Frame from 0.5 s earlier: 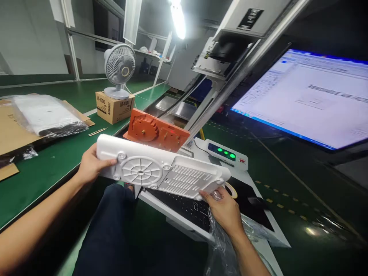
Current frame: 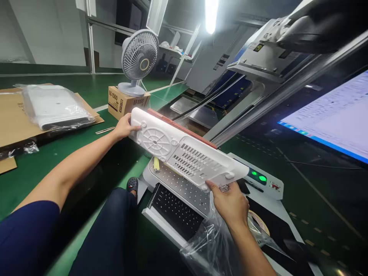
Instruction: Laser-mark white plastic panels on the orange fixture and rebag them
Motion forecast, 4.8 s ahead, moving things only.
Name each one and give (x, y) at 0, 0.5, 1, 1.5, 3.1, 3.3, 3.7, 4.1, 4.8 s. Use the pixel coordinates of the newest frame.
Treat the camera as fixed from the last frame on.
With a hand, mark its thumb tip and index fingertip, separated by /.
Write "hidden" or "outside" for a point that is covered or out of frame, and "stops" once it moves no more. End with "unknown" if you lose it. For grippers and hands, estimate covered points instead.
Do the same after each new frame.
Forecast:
white plastic vented panel: (181, 153) (179, 146) (176, 144) (177, 142) (178, 146) (176, 145) (176, 142) (176, 141) (180, 147)
clear plastic bag: (213, 245) (211, 232) (205, 227) (207, 226) hidden (217, 212) (218, 205) (221, 206) outside
left hand: (142, 128)/(136, 117) (143, 125)/(139, 115) (145, 125)/(140, 114) (145, 125)/(139, 115) (156, 133)/(160, 113) (156, 133)/(161, 114) (155, 132)/(160, 112) (154, 132)/(160, 111) (119, 146)/(122, 135)
right hand: (209, 179)/(220, 180) (203, 172)/(214, 174) (205, 169)/(211, 172) (207, 164)/(215, 167) unknown

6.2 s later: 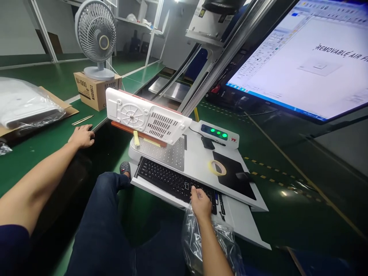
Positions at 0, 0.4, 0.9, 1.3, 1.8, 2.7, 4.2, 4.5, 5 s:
clear plastic bag: (207, 244) (207, 239) (207, 237) (207, 236) (207, 237) (208, 236) outside outside (181, 258)
left hand: (94, 140)/(93, 138) (93, 141)/(93, 139) (93, 141)/(93, 139) (93, 140)/(93, 138) (93, 140)/(93, 138) (93, 140)/(93, 139) (93, 132)/(83, 116) outside/(184, 219) (145, 219)/(140, 223)
right hand: (192, 186)/(192, 195) (192, 187)/(191, 195) (192, 187)/(192, 195) (191, 187)/(192, 195) (191, 187)/(192, 196) (191, 187)/(191, 195) (253, 234)/(253, 230) (218, 239)/(225, 234) (259, 243)/(252, 223)

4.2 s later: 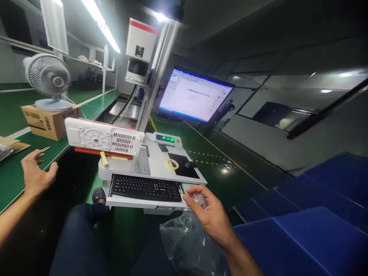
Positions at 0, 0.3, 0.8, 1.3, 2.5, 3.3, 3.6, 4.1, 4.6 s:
clear plastic bag: (190, 242) (174, 255) (154, 235) outside (114, 266) (115, 269) (139, 261) (149, 243) (141, 253)
left hand: (57, 161)/(43, 148) (150, 269)/(153, 208) (122, 220)/(120, 230) (120, 245)/(114, 236) (116, 245)/(112, 235) unknown
right hand: (183, 192)/(187, 193) (161, 198)/(165, 194) (188, 197)/(188, 190) (183, 223)/(181, 213) (149, 251)/(145, 245) (171, 221)/(170, 230) (168, 224)/(171, 220) (155, 237)/(150, 233) (131, 230)/(125, 240)

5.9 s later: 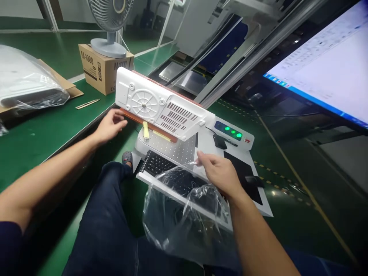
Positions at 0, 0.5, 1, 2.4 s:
white plastic vented panel: (163, 107) (162, 106) (162, 108) (224, 221)
clear plastic bag: (187, 215) (180, 185) (177, 188) outside
left hand: (128, 124)/(122, 116) (131, 92)/(122, 86) unknown
right hand: (196, 151)/(196, 163) (186, 133)/(189, 136) (188, 133)/(189, 134) outside/(252, 247)

